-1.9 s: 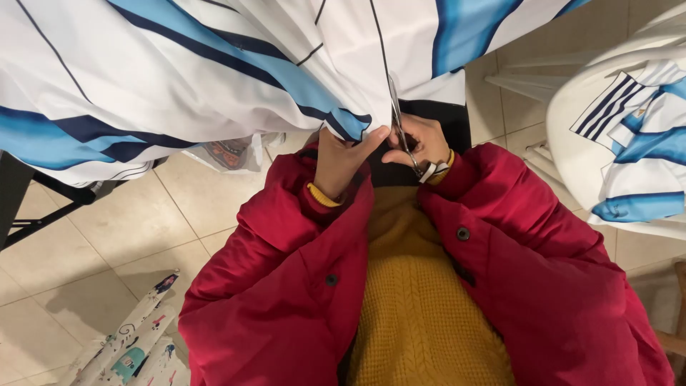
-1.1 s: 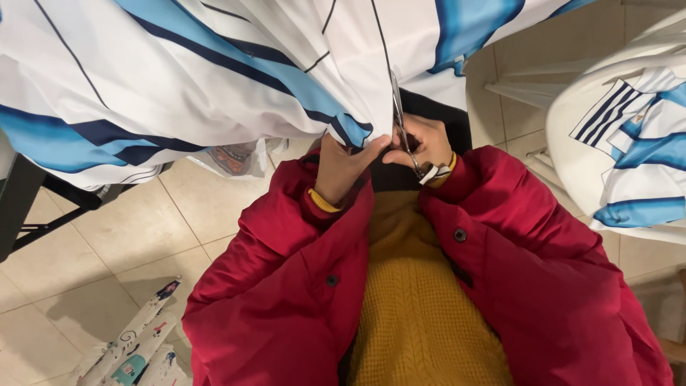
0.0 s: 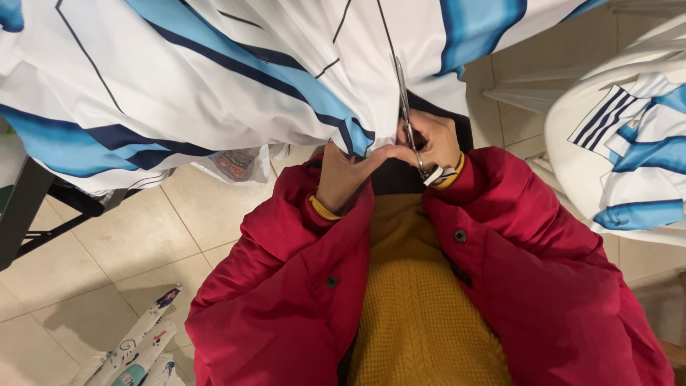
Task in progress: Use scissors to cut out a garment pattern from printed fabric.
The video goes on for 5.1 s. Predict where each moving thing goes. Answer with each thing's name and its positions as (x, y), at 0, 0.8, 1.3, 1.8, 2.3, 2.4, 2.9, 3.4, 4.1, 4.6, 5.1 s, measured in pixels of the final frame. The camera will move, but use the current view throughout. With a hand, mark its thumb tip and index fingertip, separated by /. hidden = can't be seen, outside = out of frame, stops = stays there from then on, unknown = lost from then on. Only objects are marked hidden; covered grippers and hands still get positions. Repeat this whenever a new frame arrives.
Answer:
metal scissors: (408, 123) (415, 111) (418, 95) (421, 88) (425, 82) (424, 78) (426, 75) (429, 79) (414, 61) (420, 58) (426, 66)
crumpled white, blue and navy printed fabric: (214, 77) (208, 57) (201, 52) (192, 39) (196, 40) (196, 39) (195, 38) (200, 37) outside (165, 4) (169, 7)
left hand: (386, 150)/(380, 132) (385, 154)/(381, 141) (387, 153)/(382, 130) (390, 154)/(388, 134) (391, 162)/(387, 144) (392, 163)/(386, 144) (393, 164)/(388, 143) (392, 163)/(384, 135) (380, 75)/(366, 37) (372, 92)/(365, 78) (376, 98)/(369, 86)
right hand: (381, 152)/(406, 139) (395, 147)/(413, 145) (394, 129)/(415, 132) (397, 125)/(419, 130) (399, 112)/(418, 121) (398, 110)/(420, 119) (395, 105)/(423, 116) (399, 104)/(427, 118) (396, 77)/(399, 102) (402, 74)/(406, 103) (404, 82)/(414, 107)

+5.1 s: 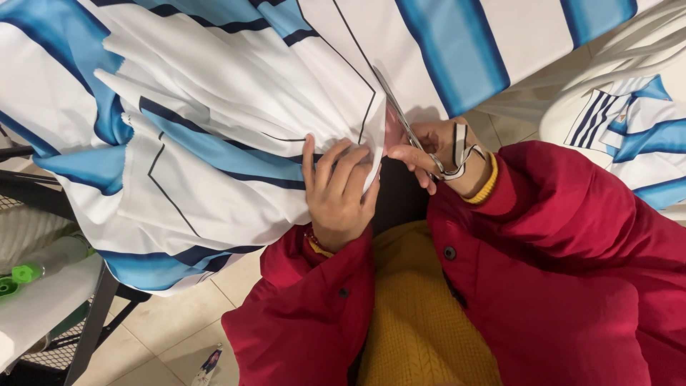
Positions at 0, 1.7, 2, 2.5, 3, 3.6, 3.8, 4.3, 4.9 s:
metal scissors: (409, 133) (652, 59) (604, 39) outside (592, 149) (447, 194) (449, 193) (464, 181) (461, 175)
crumpled white, blue and navy printed fabric: (212, 153) (217, 162) (268, 156) (229, 170) (226, 156) (258, 161) (269, 156) (287, 153) (286, 154)
blue and white striped fabric panel: (514, 41) (514, 41) (497, 13) (633, 26) (602, 46) (562, 71) stops
left hand: (375, 171)/(368, 165) (359, 170)/(355, 159) (372, 173)/(373, 160) (352, 196)/(356, 174) (359, 173)/(374, 152) (400, 179)/(416, 165) (406, 184)/(411, 168) (411, 193)/(429, 183) (418, 195)/(433, 193)
right hand: (395, 150)/(409, 165) (656, 54)/(657, 32) (633, 28)/(627, 16) outside unknown

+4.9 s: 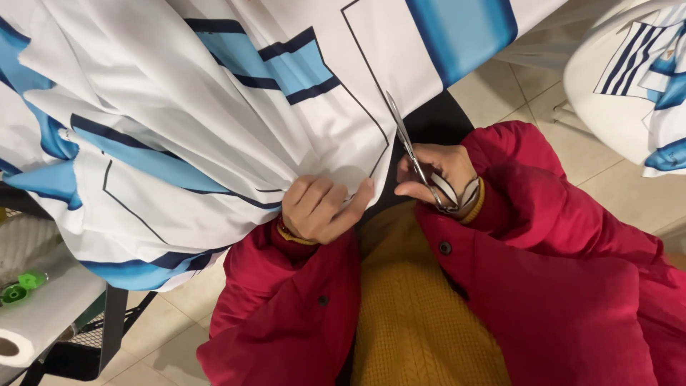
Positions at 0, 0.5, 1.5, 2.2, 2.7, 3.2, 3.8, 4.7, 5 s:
metal scissors: (412, 152) (411, 152) (404, 134) (405, 135) (401, 121) (403, 120) (401, 122) (396, 144) (391, 147)
crumpled white, blue and navy printed fabric: (177, 155) (170, 161) (169, 162) (170, 161) (175, 159) (172, 156) (52, 136) (45, 100) (29, 124)
left hand: (353, 185)/(368, 183) (349, 188)/(364, 184) (350, 193)/(365, 187) (351, 194)/(366, 188) (353, 196)/(367, 192) (354, 193)/(368, 190) (303, 1)/outside (329, 14)/(306, 4) (343, 68)/(340, 56)
right hand: (396, 194)/(409, 179) (397, 194)/(413, 181) (386, 179)/(408, 168) (390, 173)/(408, 168) (382, 159)/(400, 156) (381, 157)/(401, 154) (389, 153)/(399, 153) (378, 174)/(391, 170) (378, 181)/(388, 178)

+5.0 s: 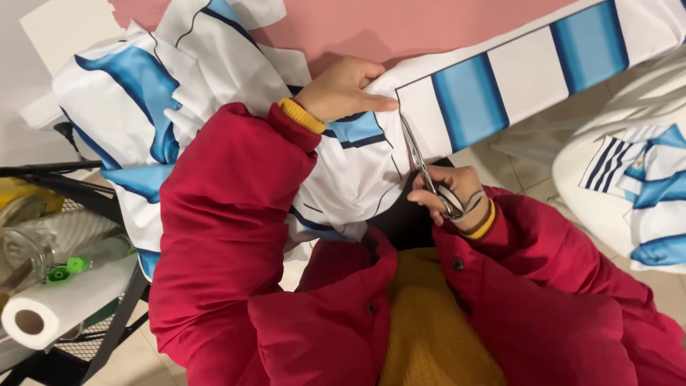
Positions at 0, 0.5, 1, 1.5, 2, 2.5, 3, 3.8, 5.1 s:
metal scissors: (423, 169) (424, 159) (425, 164) (423, 156) (424, 151) (427, 145) (608, 176) (493, 174) hidden
crumpled white, blue and navy printed fabric: (177, 102) (187, 95) (194, 89) (195, 94) (196, 94) (197, 105) (203, 114) (231, 155) (231, 155)
blue and white striped fabric panel: (527, 73) (527, 73) (527, 73) (527, 73) (527, 73) (527, 73) (527, 73) (618, 102) (453, 69)
left hand: (395, 104)/(392, 98) (396, 117)/(392, 111) (398, 118)/(394, 117) (398, 121)/(394, 121) (403, 125)/(390, 123) (406, 141)/(386, 138) (338, 96)/(325, 70) (541, 96)/(548, 94) (123, 78)/(165, 33)
right hand: (409, 195)/(417, 196) (409, 192)/(417, 190) (406, 200)/(421, 195) (407, 191)/(417, 187) (404, 184)/(420, 181) (409, 179)/(422, 176) (558, 169)/(570, 166) (447, 169)/(499, 145) outside

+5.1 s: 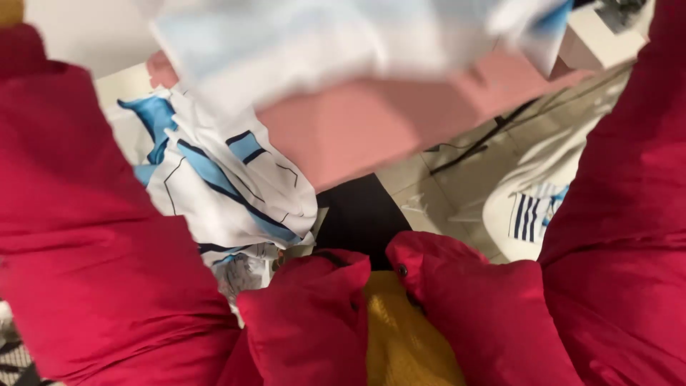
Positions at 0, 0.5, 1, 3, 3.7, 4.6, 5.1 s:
metal scissors: hidden hidden hidden (394, 245) (430, 260) (413, 268) (415, 271)
blue and white striped fabric panel: (359, 43) (380, 97) (407, 127) (387, 130) (381, 200) (389, 216) (390, 220)
left hand: (153, 46)/(182, 28) (279, 202)/(282, 202) (364, 219)/(359, 221) (285, 120)/(283, 116) (385, 248)/(388, 244) (388, 255)/(392, 252) (389, 257)/(394, 254)

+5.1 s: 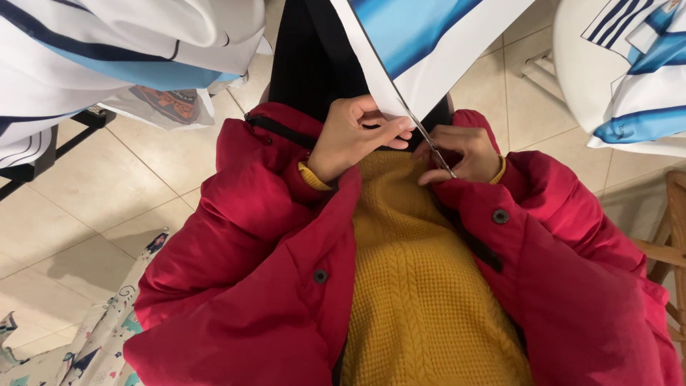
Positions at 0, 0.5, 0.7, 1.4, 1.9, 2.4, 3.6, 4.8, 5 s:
metal scissors: (428, 139) (428, 141) (428, 141) (428, 139) (428, 138) (427, 134) (428, 127) stops
blue and white striped fabric panel: (423, 41) (421, 41) (420, 42) (418, 40) (418, 42) (416, 38) (425, 29) (432, 21) (431, 20)
left hand: (402, 122)/(409, 115) (405, 124)/(410, 118) (405, 124)/(411, 119) (408, 129)/(415, 119) (408, 130)/(414, 122) (407, 103)/(404, 90) (415, 115)/(413, 105) (412, 105)/(413, 90) (413, 106)/(414, 91)
right hand: (422, 183)/(421, 156) (421, 187)/(426, 167) (420, 187)/(427, 167) (420, 185)/(423, 158) (419, 183)/(427, 161) (418, 179)/(427, 160) (417, 172)/(428, 151) (414, 172)/(417, 139) (414, 170)/(419, 142)

